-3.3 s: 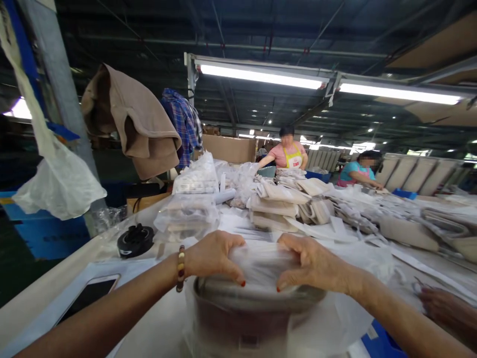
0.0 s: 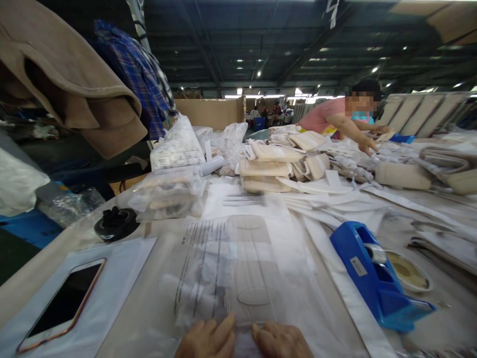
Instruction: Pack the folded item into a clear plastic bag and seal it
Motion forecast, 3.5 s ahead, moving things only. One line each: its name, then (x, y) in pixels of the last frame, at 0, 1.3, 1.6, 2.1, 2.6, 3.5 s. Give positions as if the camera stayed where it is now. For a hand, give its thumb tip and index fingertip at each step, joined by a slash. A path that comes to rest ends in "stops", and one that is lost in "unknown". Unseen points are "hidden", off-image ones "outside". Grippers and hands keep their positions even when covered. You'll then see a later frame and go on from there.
left hand: (228, 348)/(232, 336) outside/(240, 338) outside/(230, 357) (226, 348)/outside (227, 321)/(226, 341) (229, 291)/(226, 302)
right hand: (260, 339)/(255, 340) (261, 345)/(252, 345) outside outside (285, 326)/(284, 336) (286, 301)/(297, 304)

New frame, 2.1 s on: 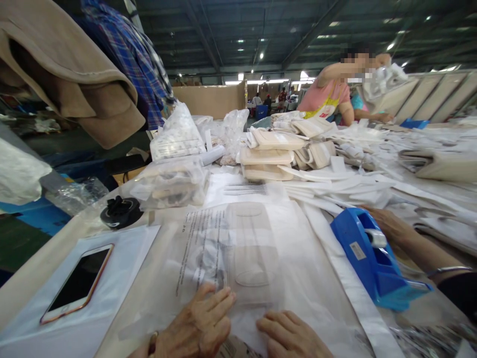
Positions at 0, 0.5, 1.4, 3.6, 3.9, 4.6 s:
clear plastic bag with folded beige item: (235, 254) (238, 254) (240, 250) (233, 244) stops
left hand: (227, 322)/(225, 334) (228, 299)/(227, 317) (230, 273)/(228, 283) (226, 274)/(230, 276) unknown
right hand: (272, 343)/(271, 350) (283, 304)/(283, 313) (285, 283)/(296, 286) (245, 285)/(249, 290) (243, 273)/(245, 275) (242, 312)/(232, 287)

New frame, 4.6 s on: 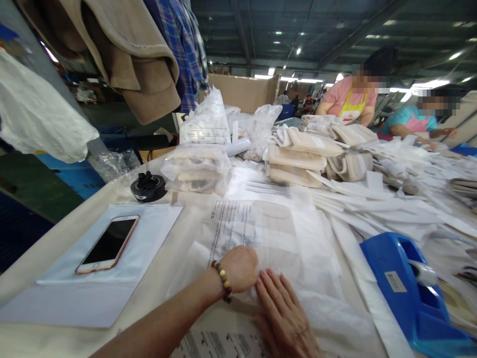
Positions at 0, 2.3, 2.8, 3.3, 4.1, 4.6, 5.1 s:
right hand: (261, 313)/(255, 286) outside outside unknown

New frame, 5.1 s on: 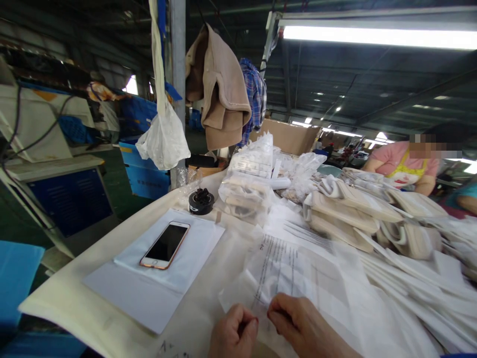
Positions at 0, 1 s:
left hand: (253, 320)/(253, 334) (243, 293)/(243, 312)
right hand: (271, 313)/(272, 330) (257, 297)/(267, 289)

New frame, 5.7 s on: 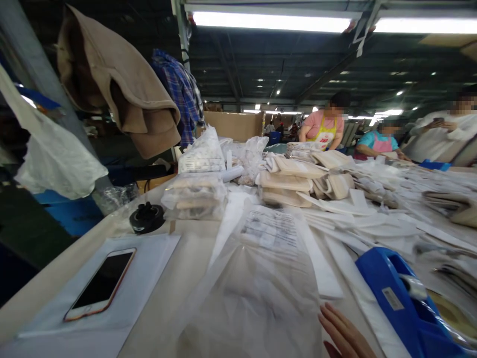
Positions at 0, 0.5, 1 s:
clear plastic bag with folded beige item: (257, 278) (263, 269) (262, 267)

